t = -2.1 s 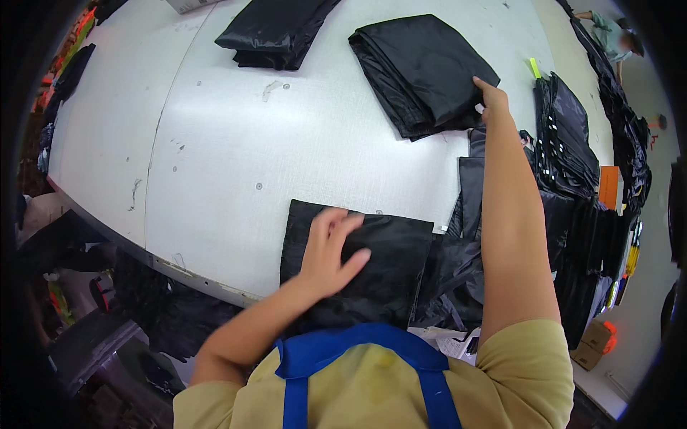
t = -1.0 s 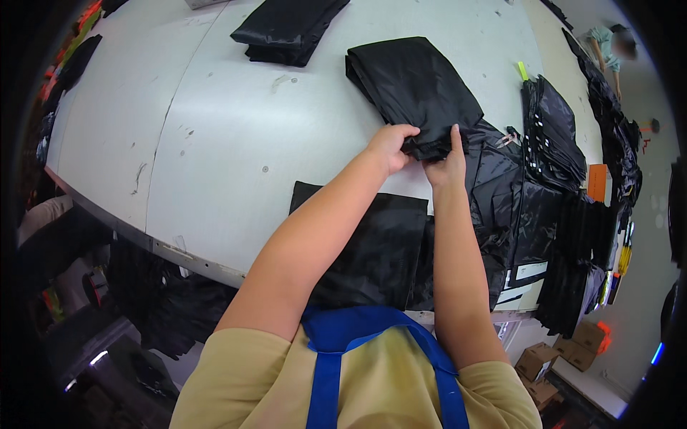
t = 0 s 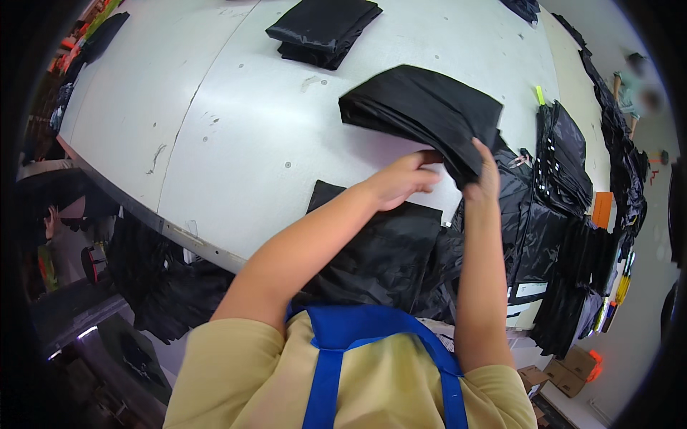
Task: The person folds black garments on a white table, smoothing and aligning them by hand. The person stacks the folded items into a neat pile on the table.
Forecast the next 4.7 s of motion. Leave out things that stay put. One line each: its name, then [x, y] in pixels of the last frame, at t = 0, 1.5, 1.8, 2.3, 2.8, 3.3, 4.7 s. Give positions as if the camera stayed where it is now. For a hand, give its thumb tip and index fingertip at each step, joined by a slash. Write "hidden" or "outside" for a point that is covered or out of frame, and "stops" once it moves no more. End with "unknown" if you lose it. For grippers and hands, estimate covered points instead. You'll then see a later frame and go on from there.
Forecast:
folded black garment: [427, 113] [372, 252] [377, 253] [379, 243] [360, 226] [363, 232] hidden
black jacket: [389, 252] [389, 252] [462, 279] [504, 261] [439, 240] [437, 241] [406, 258]
left hand: [430, 167]/[436, 160] [373, 264]/[386, 222] [384, 290]/[412, 258] [431, 285]/[452, 252] [444, 248]/[457, 222] [423, 251]/[435, 237] [337, 267]/[347, 259]
right hand: [475, 142]/[468, 138] [403, 256]/[424, 232] [496, 283]/[514, 281] [527, 262]/[535, 232] [404, 295]/[422, 260] [409, 285]/[417, 260] [376, 317]/[371, 287]

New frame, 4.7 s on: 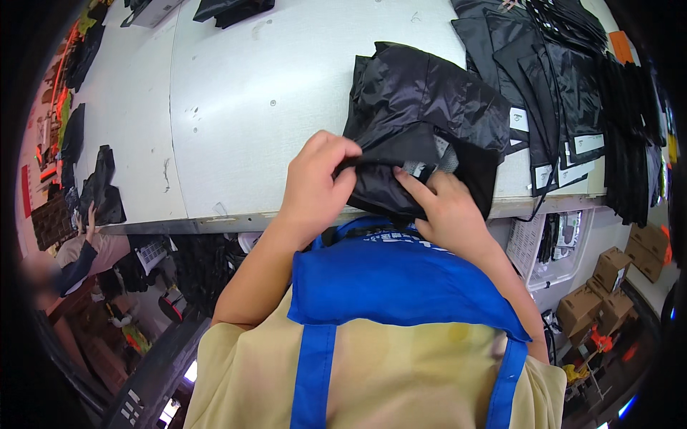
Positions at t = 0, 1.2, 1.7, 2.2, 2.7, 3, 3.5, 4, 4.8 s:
black jacket: [424, 129] [400, 152] [393, 148] [386, 155] [399, 106] [396, 134] [449, 146] [521, 168] [454, 150]
black storage pouch with clear printed front: [470, 45] [470, 45] [470, 45] [470, 45] [470, 45] [470, 45] [470, 45] [480, 51] [389, 75]
left hand: [349, 169]/[354, 154] [372, 214]/[386, 204] [377, 117]/[357, 86] [339, 149]/[313, 133] [380, 148]/[377, 121] [419, 171]/[412, 164] [452, 207]/[455, 186] [471, 87]/[463, 82] [462, 184]/[448, 155]
right hand: [424, 214]/[400, 178] [402, 125]/[400, 86] [412, 128]/[412, 101] [424, 139]/[457, 122] [452, 117]/[456, 67] [439, 139]/[445, 101] [448, 203]/[490, 151] [514, 191]/[537, 166] [465, 203]/[487, 130]

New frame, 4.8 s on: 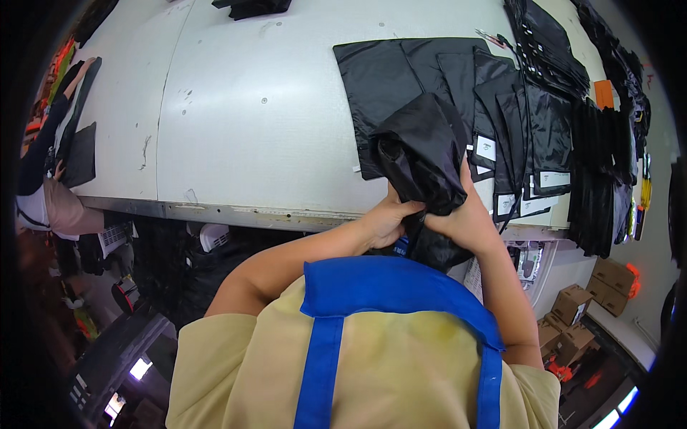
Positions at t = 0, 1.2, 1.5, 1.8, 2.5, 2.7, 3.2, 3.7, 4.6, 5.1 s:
black jacket: [424, 166] [418, 195] [478, 182] [386, 204] [441, 216] [431, 209] [435, 201] [435, 205] [415, 202] [410, 200]
black storage pouch with clear printed front: [376, 91] [384, 89] [379, 106] [360, 103] [412, 114] [420, 100] [448, 112] [435, 123] [395, 112] [390, 113]
left hand: [428, 200]/[417, 174] [394, 130]/[396, 107] [361, 152]/[381, 143] [337, 158]/[358, 131] [361, 169]/[357, 132] [363, 152]/[368, 119] [374, 169]/[382, 132] [366, 171]/[375, 167] [380, 169]/[388, 149] [381, 166]/[383, 146]
right hand: [429, 216]/[457, 153] [449, 237]/[457, 197] [480, 216]/[499, 181] [438, 232]/[426, 186] [421, 180]/[423, 164] [425, 164]/[434, 149] [474, 146]/[460, 133] [457, 154]/[459, 139] [431, 142]/[425, 137] [420, 155]/[414, 130]

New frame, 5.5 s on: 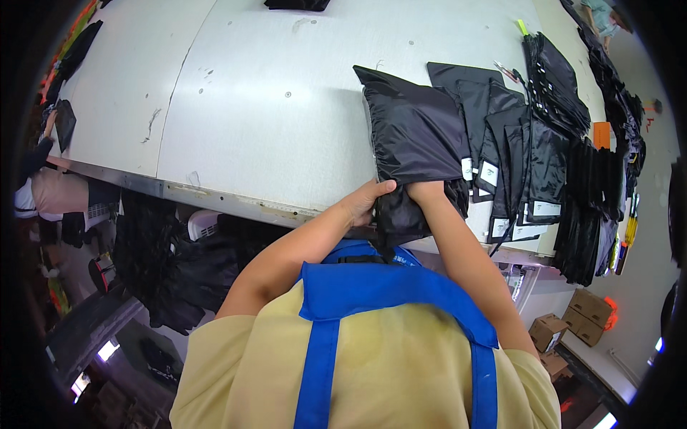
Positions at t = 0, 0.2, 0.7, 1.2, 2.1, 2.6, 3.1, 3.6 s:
black jacket: [406, 214] [400, 210] [422, 206] [418, 217] [377, 200] [375, 223] [375, 220] [372, 233]
black storage pouch with clear printed front: [414, 131] [410, 124] [408, 120] [401, 129] [379, 119] [379, 140] [373, 142] [385, 163]
left hand: [397, 180]/[405, 178] [388, 184]/[393, 170] [401, 203]/[392, 190] [409, 220]/[407, 206] [366, 187]/[345, 145] [352, 219]/[326, 155] [351, 192]/[339, 155] [346, 211]/[338, 179]
right hand: [402, 159]/[411, 135] [398, 142]/[406, 119] [413, 159]/[412, 141] [393, 151]/[399, 122] [346, 130]/[357, 104] [367, 139]/[383, 118] [427, 155]/[429, 149] [417, 198]/[417, 196]

